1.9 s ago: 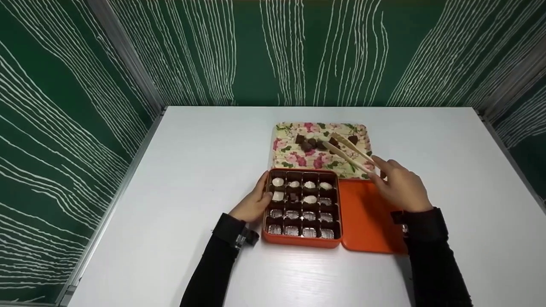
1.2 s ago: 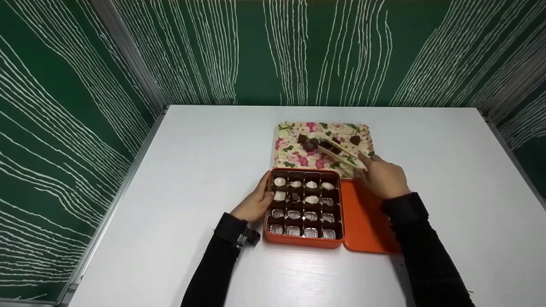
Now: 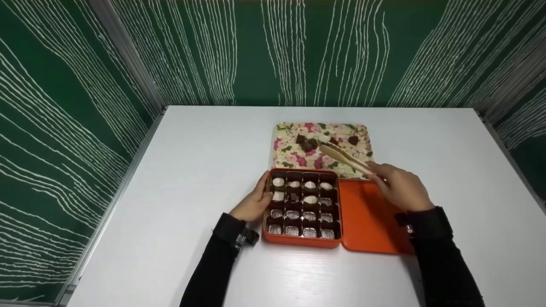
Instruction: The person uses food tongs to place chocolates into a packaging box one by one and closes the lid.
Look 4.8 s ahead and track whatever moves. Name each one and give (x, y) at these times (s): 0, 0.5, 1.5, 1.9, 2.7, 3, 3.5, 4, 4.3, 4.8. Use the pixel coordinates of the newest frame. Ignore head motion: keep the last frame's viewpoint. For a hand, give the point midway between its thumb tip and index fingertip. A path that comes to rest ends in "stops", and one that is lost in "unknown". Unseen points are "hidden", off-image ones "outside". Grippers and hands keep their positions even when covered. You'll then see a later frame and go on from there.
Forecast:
wooden food tongs: (346, 159) (354, 186) (356, 200) (358, 178) (352, 162) (354, 162) (353, 161) (350, 159) (350, 159) (334, 159)
dark oval chocolate: (323, 145) (325, 174) (326, 192) (327, 200) stops
round brown chocolate: (335, 150) (335, 150) (335, 150) (335, 150) (335, 150) (335, 150) (337, 149) (336, 146) (335, 146) (313, 144)
right hand: (379, 169) (392, 195) (394, 207) (392, 187) (381, 170) (382, 170) (380, 170) (377, 167) (379, 168) (368, 170)

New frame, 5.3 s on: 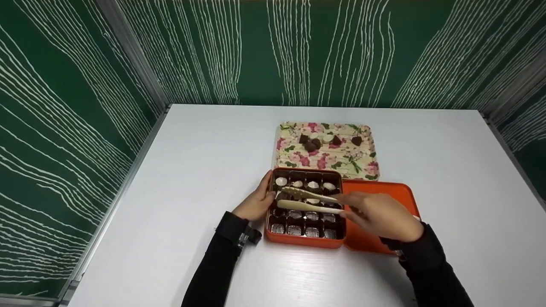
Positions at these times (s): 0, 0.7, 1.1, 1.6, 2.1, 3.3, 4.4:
wooden food tongs: (311, 202) (306, 210) (313, 194) (366, 152) (370, 156) (361, 150) (329, 211)
round brown chocolate: (284, 197) (278, 212) stops
heart-shaped brown chocolate: (357, 141) (357, 141) (357, 141) (357, 141) (357, 141) (344, 134) (297, 207)
right hand: (348, 205) (341, 211) (351, 199) (392, 167) (398, 168) (393, 165) (366, 213)

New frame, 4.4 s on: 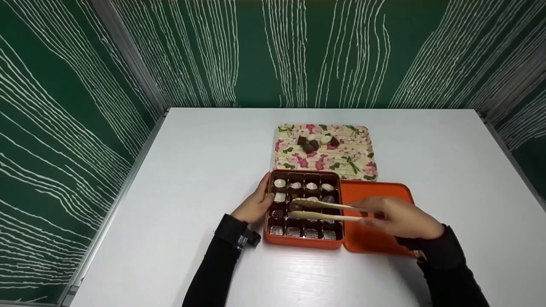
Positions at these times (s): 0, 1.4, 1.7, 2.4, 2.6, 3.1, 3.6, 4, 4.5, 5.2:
wooden food tongs: (328, 211) (332, 168) (344, 151) (350, 156) (350, 156) (351, 155) (349, 160) (341, 191) (345, 213) (343, 202)
square brown chocolate: (334, 142) (334, 142) (334, 142) (334, 142) (335, 140) (333, 140) (328, 143) (312, 182) (312, 210) (311, 217)
right hand: (365, 213) (367, 180) (375, 166) (376, 164) (375, 165) (378, 167) (383, 173) (380, 199) (385, 217) (381, 208)

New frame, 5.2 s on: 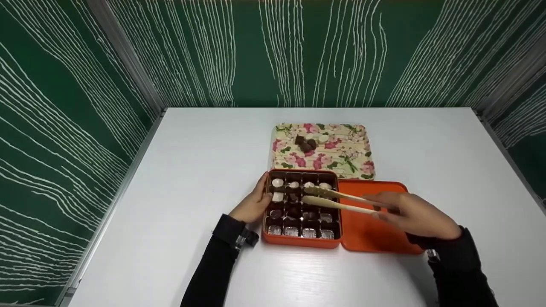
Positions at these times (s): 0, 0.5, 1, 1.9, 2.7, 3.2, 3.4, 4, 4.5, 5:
wooden food tongs: (340, 201) (346, 165) (330, 158) (324, 156) (340, 173) (351, 192) (356, 205) (362, 214) (357, 187) (345, 164)
rounded brown chocolate: (305, 148) (305, 148) (305, 148) (305, 146) (310, 159) (317, 181) (321, 197) (327, 213) stops
right hand: (378, 206) (378, 178) (361, 166) (352, 162) (374, 180) (391, 202) (396, 213) (403, 220) (392, 197) (375, 172)

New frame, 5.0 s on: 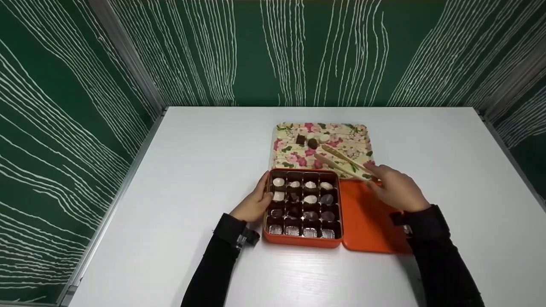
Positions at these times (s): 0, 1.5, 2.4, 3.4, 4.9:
wooden food tongs: (346, 164) (332, 154) (314, 198) (305, 227) (342, 157)
oval brown chocolate: (312, 143) (311, 142) (284, 191) (275, 227) (275, 227)
right hand: (376, 172) (360, 163) (354, 205) (341, 228) (373, 167)

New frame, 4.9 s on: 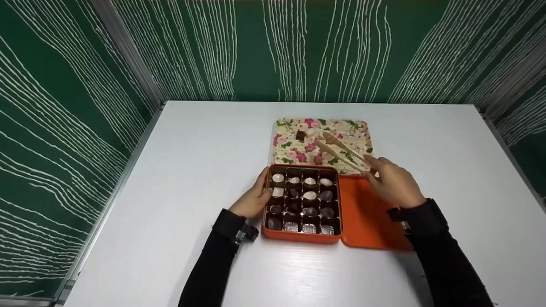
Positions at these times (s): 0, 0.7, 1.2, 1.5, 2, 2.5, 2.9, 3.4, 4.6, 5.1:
wooden food tongs: (342, 153) (342, 147) (342, 147) (341, 147) (338, 158) (328, 184) (328, 203) (331, 221) (328, 151) (319, 145)
white oval chocolate: (324, 134) (324, 134) (324, 134) (321, 135) (310, 144) (292, 175) (292, 198) (293, 219) (291, 225) (291, 225)
right hand: (374, 164) (370, 154) (364, 158) (368, 157) (372, 168) (366, 192) (368, 206) (371, 221) (359, 158) (345, 149)

